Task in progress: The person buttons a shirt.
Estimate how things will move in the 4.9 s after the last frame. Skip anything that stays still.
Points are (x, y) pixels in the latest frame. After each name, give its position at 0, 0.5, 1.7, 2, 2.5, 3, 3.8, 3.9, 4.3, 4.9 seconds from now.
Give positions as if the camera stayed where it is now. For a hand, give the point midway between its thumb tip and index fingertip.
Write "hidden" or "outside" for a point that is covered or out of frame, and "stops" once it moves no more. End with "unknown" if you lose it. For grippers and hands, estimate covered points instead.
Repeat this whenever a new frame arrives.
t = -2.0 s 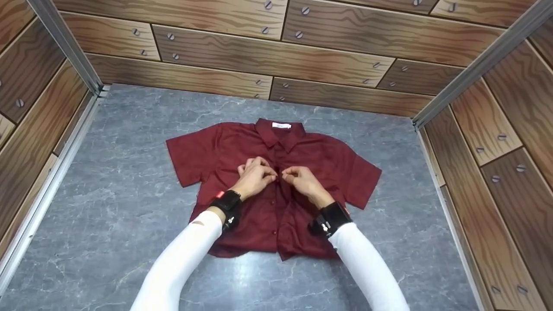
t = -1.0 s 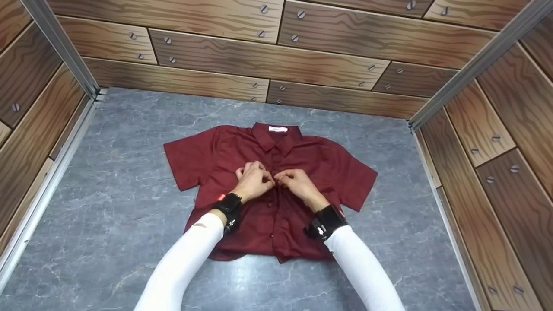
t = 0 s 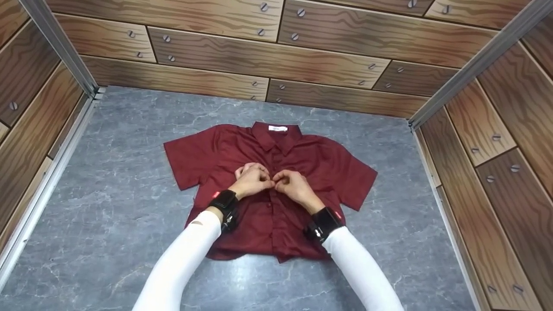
maroon short-sleeved shirt: (271, 188) (272, 189) (272, 188) (271, 189) (272, 189) (271, 187) (272, 186) (272, 183) (273, 179) (274, 174)
left hand: (279, 189) (281, 186) (275, 188) (278, 187) (282, 183) (278, 187) (245, 182) (246, 179) unknown
right hand: (284, 188) (285, 188) (283, 191) (282, 194) (287, 164) (281, 155) (310, 186) unknown

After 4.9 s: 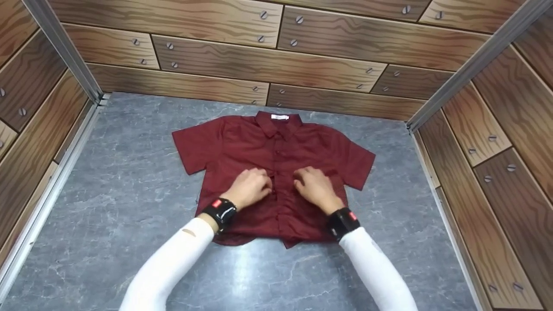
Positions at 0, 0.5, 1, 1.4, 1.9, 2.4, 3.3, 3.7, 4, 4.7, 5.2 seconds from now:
left hand: (278, 191) (281, 198) (285, 202) (284, 201) stops
right hand: (303, 181) (296, 191) (293, 192) (286, 197) (284, 197) (284, 196) (291, 202) (294, 198) (293, 196) stops

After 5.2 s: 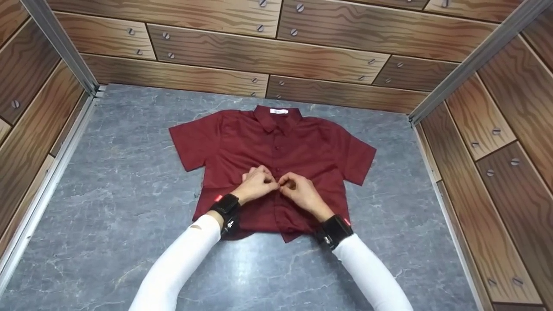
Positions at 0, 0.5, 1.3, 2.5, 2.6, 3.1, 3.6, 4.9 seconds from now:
left hand: (285, 191) (285, 189) (284, 189) (270, 178) (253, 175) (215, 189) (219, 176) (216, 159)
right hand: (289, 190) (290, 191) (287, 195) (307, 177) (323, 175) (349, 193) (354, 176) (366, 168)

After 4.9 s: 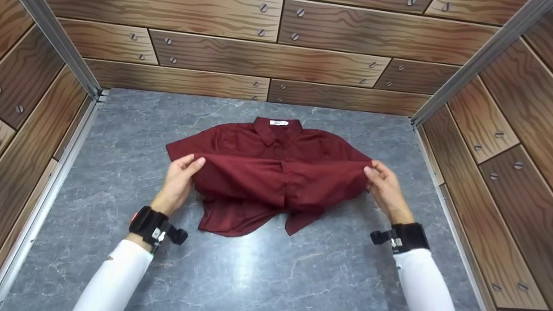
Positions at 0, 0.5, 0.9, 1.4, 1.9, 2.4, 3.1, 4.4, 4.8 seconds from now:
maroon short-sleeved shirt: (279, 174) (277, 171) (274, 172) (273, 173) (274, 175) (273, 177) (275, 179) (275, 186) (275, 185)
left hand: (217, 163) (222, 140) (219, 142) (242, 171) (253, 197) (263, 203) (222, 194) (286, 239) (280, 212)
right hand: (368, 171) (355, 143) (349, 145) (349, 169) (347, 180) (341, 188) (344, 199) (305, 211) (307, 207)

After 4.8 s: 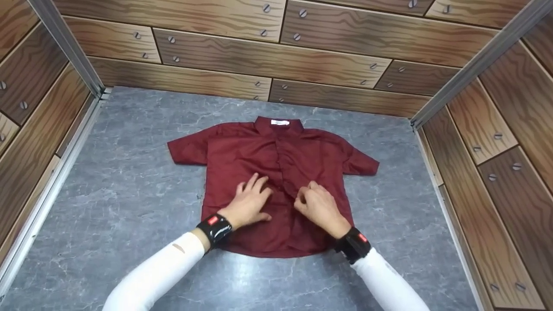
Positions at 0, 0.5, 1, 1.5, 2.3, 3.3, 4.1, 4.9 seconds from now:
maroon short-sleeved shirt: (276, 184) (276, 186) (276, 186) (275, 199) stops
left hand: (281, 211) (280, 210) (288, 182) (289, 198) (278, 178) (288, 177) stops
right hand: (308, 205) (290, 212) (296, 176) (296, 191) (290, 182) (291, 177) (290, 178) (295, 182)

